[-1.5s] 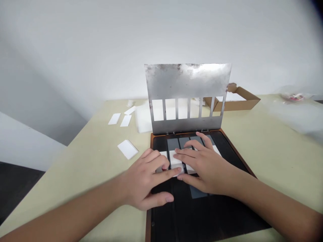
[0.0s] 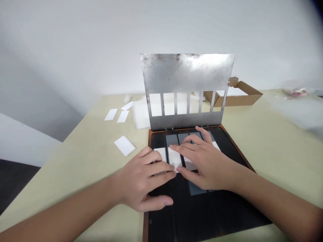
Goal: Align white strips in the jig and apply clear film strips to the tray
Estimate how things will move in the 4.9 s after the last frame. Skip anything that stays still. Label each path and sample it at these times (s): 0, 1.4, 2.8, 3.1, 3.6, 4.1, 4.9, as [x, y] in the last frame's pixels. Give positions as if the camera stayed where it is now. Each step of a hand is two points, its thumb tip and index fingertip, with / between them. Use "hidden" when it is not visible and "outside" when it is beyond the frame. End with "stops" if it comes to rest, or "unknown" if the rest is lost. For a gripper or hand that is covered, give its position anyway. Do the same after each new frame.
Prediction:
left hand: [172, 201]/[178, 176] [172, 197]/[176, 165] [168, 180]/[175, 164] [168, 182]/[175, 164] [172, 196]/[178, 173] [172, 194]/[179, 172] [174, 197]/[178, 173]
right hand: [180, 169]/[172, 149] [176, 167]/[172, 149] [175, 166]/[172, 150] [177, 161]/[172, 151] [176, 160]/[171, 154] [177, 159]/[171, 153] [177, 157]/[177, 155]

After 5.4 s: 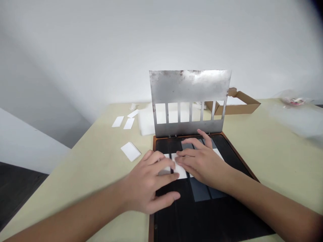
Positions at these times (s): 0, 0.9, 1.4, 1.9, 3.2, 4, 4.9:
clear film strip: [194, 172] [194, 172] [194, 172] [194, 172] [194, 172] [194, 161] [193, 158]
left hand: [176, 192]/[181, 178] [175, 186]/[179, 179] [175, 187]/[180, 179] [174, 187]/[179, 180] [183, 171]/[183, 176] [197, 210]/[204, 184] [194, 206]/[204, 185]
right hand: [181, 163]/[178, 164] [183, 162]/[179, 163] [183, 163]/[180, 164] [179, 175]/[185, 179] [199, 166]/[196, 165] [202, 165]/[194, 159] [198, 174]/[191, 157]

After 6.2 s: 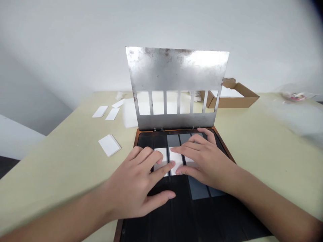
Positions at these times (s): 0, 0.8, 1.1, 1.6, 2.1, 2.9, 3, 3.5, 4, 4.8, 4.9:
clear film strip: [176, 157] [177, 163] [177, 164] [177, 164] [177, 164] [177, 160] [176, 158] stops
left hand: [170, 190]/[175, 165] [172, 235]/[185, 198] outside/[190, 205] [163, 206]/[178, 215] outside/[184, 207] [173, 234]/[182, 184] [174, 225]/[181, 179] [174, 205]/[177, 165] [171, 203]/[179, 184] [168, 188]/[176, 172] [168, 187]/[177, 170]
right hand: [177, 169]/[173, 154] [188, 157]/[174, 152] [188, 157]/[174, 153] [178, 189]/[172, 154] [179, 199]/[171, 154] [179, 166]/[172, 152] [182, 161]/[172, 152] [177, 173]/[172, 152] [180, 165]/[172, 150] [175, 174]/[170, 152] [178, 165]/[170, 151]

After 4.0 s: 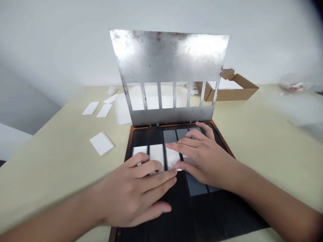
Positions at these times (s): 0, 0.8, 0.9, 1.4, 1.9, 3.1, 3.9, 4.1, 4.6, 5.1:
clear film strip: [172, 153] [172, 154] [172, 154] [173, 158] [174, 161] stops
left hand: [167, 202]/[176, 181] [165, 186]/[173, 170] [165, 185]/[174, 167] [163, 185]/[173, 172] [169, 220]/[175, 204] [172, 235]/[175, 205] [169, 241]/[173, 204] stops
right hand: [177, 162]/[169, 147] [172, 171]/[166, 148] [175, 162]/[166, 148] [181, 153]/[167, 148] [176, 171]/[167, 149] [176, 170]/[174, 158] [176, 170]/[171, 157] [175, 170]/[171, 157] [176, 170]/[173, 158] [175, 170]/[173, 158]

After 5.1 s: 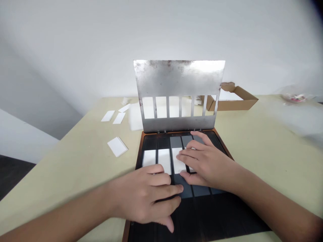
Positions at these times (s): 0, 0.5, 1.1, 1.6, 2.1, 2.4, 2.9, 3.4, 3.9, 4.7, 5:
left hand: [177, 235]/[179, 199] [176, 235]/[179, 200] [176, 235]/[179, 199] [178, 223]/[181, 191] [179, 220]/[184, 176] [179, 220]/[183, 174] [176, 220]/[179, 180] [177, 224]/[178, 180] [178, 226]/[179, 180] [177, 227]/[178, 182] [177, 226]/[177, 182]
right hand: [181, 171]/[179, 161] [182, 171]/[181, 163] [184, 171]/[180, 165] [188, 164]/[177, 150] [189, 159]/[176, 145] [186, 164]/[178, 138] [184, 172]/[173, 144] [185, 172]/[173, 146] [185, 173]/[173, 148] [185, 173]/[170, 143] [184, 173]/[170, 145]

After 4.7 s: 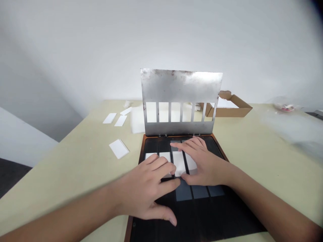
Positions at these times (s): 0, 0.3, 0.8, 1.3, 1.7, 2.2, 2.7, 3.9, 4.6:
right hand: [185, 175]/[172, 147] [185, 176]/[172, 148] [185, 176]/[172, 149] [185, 176]/[172, 150] [185, 175]/[174, 152] [184, 175]/[175, 156] [185, 174]/[175, 157] [183, 175]/[176, 160] [184, 175]/[177, 160]

